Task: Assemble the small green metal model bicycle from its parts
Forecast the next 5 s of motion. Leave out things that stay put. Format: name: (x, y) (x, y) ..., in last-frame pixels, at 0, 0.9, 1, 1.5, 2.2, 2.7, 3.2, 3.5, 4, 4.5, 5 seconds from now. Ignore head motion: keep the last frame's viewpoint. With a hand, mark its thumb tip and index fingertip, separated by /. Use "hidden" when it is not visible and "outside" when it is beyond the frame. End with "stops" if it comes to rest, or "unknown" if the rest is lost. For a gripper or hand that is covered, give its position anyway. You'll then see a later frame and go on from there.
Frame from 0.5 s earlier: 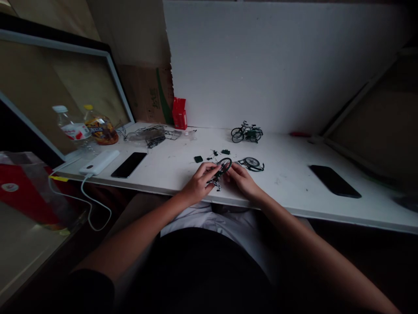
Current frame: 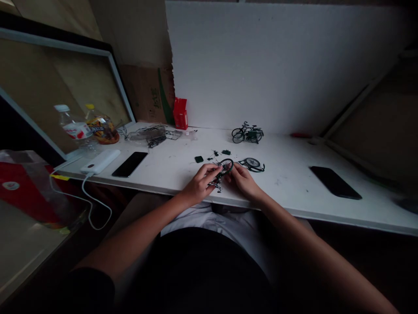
green model bicycle frame: (214, 181) (216, 182) (217, 181) (213, 171) (215, 175) (213, 170) (216, 178) (219, 181) (219, 181) (219, 182) (215, 175)
left hand: (212, 183)/(224, 168) (214, 185)/(227, 171) (216, 183)/(227, 169) (222, 172)/(220, 169) (221, 177)/(223, 169) (218, 173)/(220, 165) (223, 178)/(226, 168) (225, 181)/(229, 170) (224, 182)/(229, 170) (225, 183)/(230, 170) (220, 177)/(223, 166)
right hand: (228, 166)/(228, 175) (227, 171)/(228, 172) (228, 168)/(228, 171) (230, 167)/(228, 167) (229, 169)/(227, 174) (230, 167)/(228, 167) (231, 167)/(229, 167) (233, 166)/(232, 175) (233, 165)/(233, 175) (232, 166)/(234, 178) (230, 168)/(231, 165)

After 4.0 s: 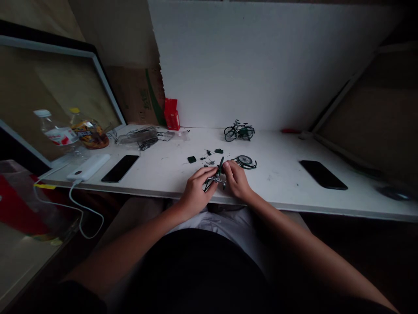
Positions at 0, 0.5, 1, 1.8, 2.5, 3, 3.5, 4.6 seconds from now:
green model bicycle frame: (212, 181) (211, 181) (207, 174) (215, 156) (211, 157) (192, 141) (189, 141) (195, 148)
spoked model wheel with green fender: (221, 167) (221, 167) (222, 166) (217, 171) (207, 174) (186, 159) (186, 158) (192, 164)
left hand: (216, 181)/(220, 169) (216, 182)/(221, 169) (212, 176)/(214, 165) (210, 165)/(217, 172) (209, 166)/(211, 170) (189, 150)/(189, 154) (188, 151)/(188, 154) (194, 157)/(195, 160)
right hand: (224, 164)/(225, 174) (223, 164)/(226, 176) (222, 166)/(223, 164) (223, 173)/(218, 175) (216, 177)/(213, 159) (223, 168)/(215, 160) (215, 154)/(208, 153) (214, 154)/(212, 152)

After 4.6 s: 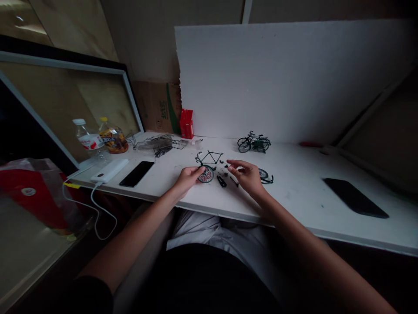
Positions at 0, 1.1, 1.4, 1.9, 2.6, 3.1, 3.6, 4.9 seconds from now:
green model bicycle frame: (209, 159) (219, 168) (217, 167) (217, 165) (216, 164) (218, 166) (200, 157) (204, 155)
spoked model wheel with green fender: (206, 174) (214, 185) (212, 184) (212, 183) (212, 182) (212, 184) (203, 173) (205, 172)
left hand: (208, 168)/(208, 171) (217, 180)/(217, 180) (218, 184)/(216, 179) (218, 184)/(216, 177) (217, 184)/(215, 177) (216, 180)/(216, 180) (206, 170)/(204, 170) (208, 169)/(206, 170)
right hand: (229, 166)/(227, 163) (225, 180)/(223, 180) (221, 179)/(222, 177) (220, 179)/(220, 176) (220, 179)/(221, 176) (224, 180)/(219, 183) (234, 172)/(230, 172) (230, 164)/(230, 164)

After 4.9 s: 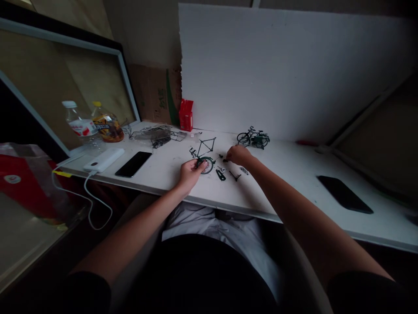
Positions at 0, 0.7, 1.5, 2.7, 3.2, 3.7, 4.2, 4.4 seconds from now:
green model bicycle frame: (205, 147) (206, 149) (207, 150) (214, 153) (219, 156) stops
spoked model wheel with green fender: (205, 165) (206, 166) (206, 167) (211, 170) (213, 175) stops
left hand: (208, 162)/(206, 163) (210, 163)/(207, 164) (211, 164)/(208, 164) (215, 166)/(215, 166) (218, 171)/(216, 171) (218, 172)/(217, 171) (218, 172)/(217, 171) (219, 177)/(216, 171)
right hand: (229, 158)/(228, 158) (229, 158)/(227, 158) (235, 158)/(231, 159) (226, 164)/(226, 170) (223, 172)/(220, 175) stops

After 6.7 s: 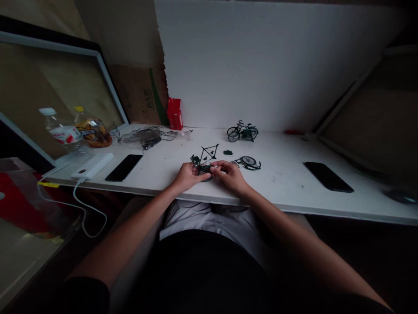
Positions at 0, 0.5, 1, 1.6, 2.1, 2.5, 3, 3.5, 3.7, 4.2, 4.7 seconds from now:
green model bicycle frame: (208, 154) (209, 153) (205, 150) (187, 145) (189, 146) (196, 147) (202, 149) (201, 151) stops
spoked model wheel with green fender: (206, 171) (208, 171) (207, 169) (195, 160) (197, 162) (202, 164) (206, 166) (206, 168) stops
left hand: (212, 176)/(210, 169) (211, 176)/(208, 169) (210, 171)/(207, 166) (199, 161)/(196, 160) (202, 162)/(197, 161) (206, 165)/(200, 163) (209, 169)/(204, 166) (211, 170)/(207, 167) stops
right hand: (211, 168)/(210, 167) (213, 165)/(212, 165) (225, 154)/(222, 155) (225, 169)/(218, 167) (221, 171)/(215, 170) (221, 170)/(221, 174) (216, 168)/(216, 171) stops

